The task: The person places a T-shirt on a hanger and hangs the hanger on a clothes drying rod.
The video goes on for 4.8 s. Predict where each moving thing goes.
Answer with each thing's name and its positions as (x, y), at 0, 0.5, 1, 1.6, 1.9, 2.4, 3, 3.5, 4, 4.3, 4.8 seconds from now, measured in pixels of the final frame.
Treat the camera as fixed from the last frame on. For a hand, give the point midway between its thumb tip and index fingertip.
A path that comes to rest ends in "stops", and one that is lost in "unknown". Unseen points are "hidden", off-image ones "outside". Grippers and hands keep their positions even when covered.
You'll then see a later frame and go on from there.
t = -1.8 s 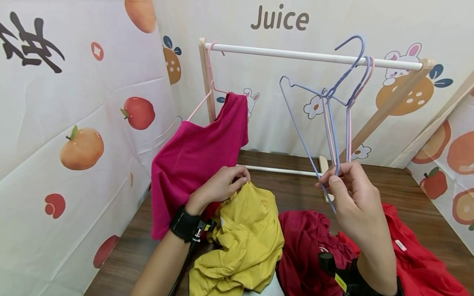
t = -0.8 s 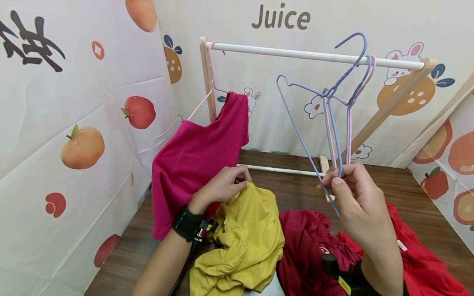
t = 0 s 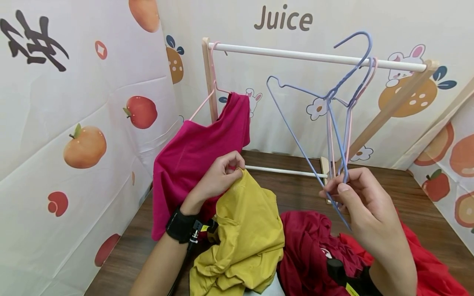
blue wire hanger: (321, 126) (312, 135) (328, 156) (314, 191) (307, 190) (307, 186) (300, 188) (289, 191) (282, 191) (275, 193) (273, 193)
left hand: (242, 172) (241, 182) (226, 167) (213, 158) (213, 158) (214, 158) (216, 159) (225, 164) (230, 167) (232, 170) (234, 170)
right hand: (340, 185) (351, 200) (396, 217) (404, 243) (393, 240) (383, 235) (377, 241) (366, 244) (360, 244) (350, 244) (345, 243)

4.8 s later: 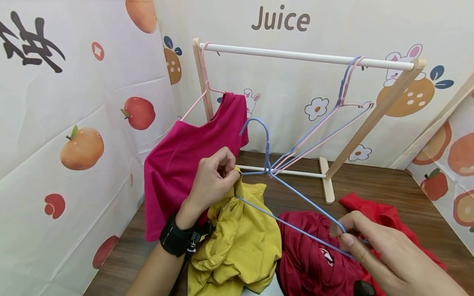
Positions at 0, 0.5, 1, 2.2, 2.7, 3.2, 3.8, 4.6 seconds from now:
blue wire hanger: (270, 193) (268, 193) (264, 192) (265, 191) (265, 193) (260, 187) (260, 188) (250, 181)
left hand: (232, 170) (237, 172) (242, 172) (249, 174) (248, 172) (243, 164) (242, 162) (230, 154)
right hand: (342, 243) (336, 248) (329, 243) (333, 239) (323, 256) (286, 247) (229, 251) (275, 271)

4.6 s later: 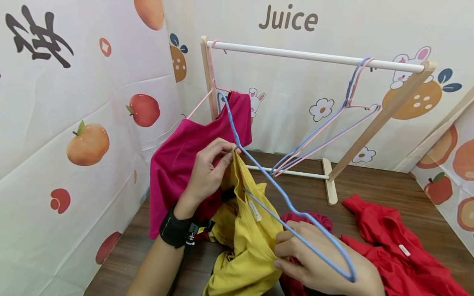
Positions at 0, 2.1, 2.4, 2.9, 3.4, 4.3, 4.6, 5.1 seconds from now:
blue wire hanger: (256, 181) (271, 188) (268, 185) (266, 183) (269, 185) (272, 177) (275, 176) (279, 173)
yellow T-shirt: (246, 234) (282, 243) (273, 243) (267, 243) (265, 242) (271, 242) (272, 240) (278, 238)
left hand: (236, 153) (249, 165) (250, 163) (246, 159) (249, 161) (242, 156) (240, 156) (233, 153)

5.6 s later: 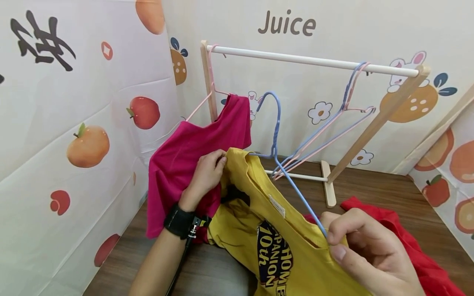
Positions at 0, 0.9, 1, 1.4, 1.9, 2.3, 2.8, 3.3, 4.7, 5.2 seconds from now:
blue wire hanger: (278, 169) (286, 133) (288, 124) (274, 97) (254, 110) stops
yellow T-shirt: (276, 237) (266, 221) (267, 217) (245, 203) (235, 205) (231, 207) (235, 199) (236, 195) (249, 188) (248, 182)
blue wire hanger: (327, 134) (327, 134) (327, 134) (327, 134) (327, 134) (327, 134) (327, 134) (327, 130) (354, 134) (353, 135)
pink wire hanger: (331, 135) (331, 135) (331, 135) (331, 135) (331, 135) (331, 135) (331, 135) (338, 128) (357, 137) (362, 145)
left hand: (228, 157) (230, 155) (231, 155) (229, 152) (225, 147) (226, 149) (218, 149) (210, 146) (213, 153) (264, 185)
right hand: (334, 242) (292, 189) (292, 176) (263, 137) (239, 135) (234, 142) (270, 157) (305, 170) (370, 186) (376, 185)

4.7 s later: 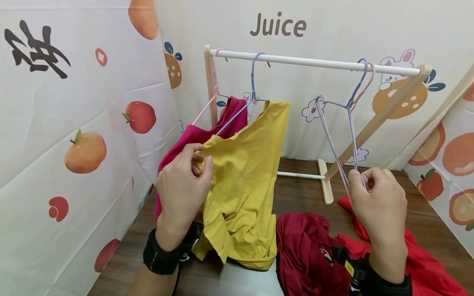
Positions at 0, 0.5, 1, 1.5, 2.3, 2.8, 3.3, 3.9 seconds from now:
yellow T-shirt: (243, 187) (253, 182) stops
blue wire hanger: (343, 132) (342, 133) (345, 131) (345, 132) (343, 131) (345, 129) (349, 130) (368, 120)
maroon T-shirt: (310, 251) (310, 251) (310, 251) (318, 255) (317, 253) (317, 252) (312, 250) (305, 242)
left hand: (208, 154) (259, 184) (300, 238) (310, 264) (296, 273) (289, 247) (281, 211) (270, 202)
right hand: (362, 181) (367, 180) (375, 184) (384, 193) (386, 198) (389, 199) (394, 199) (408, 196)

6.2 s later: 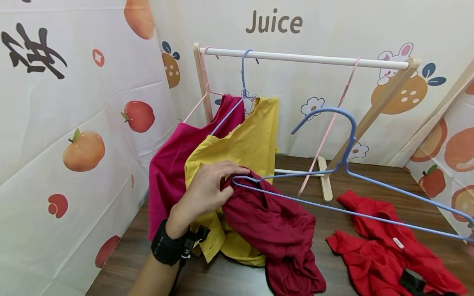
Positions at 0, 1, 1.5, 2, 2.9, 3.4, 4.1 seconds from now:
blue wire hanger: hidden hidden hidden hidden (287, 204) (285, 201) (272, 179)
left hand: (239, 179) (246, 190) (254, 191) (261, 192) (263, 198) (266, 189) (251, 172)

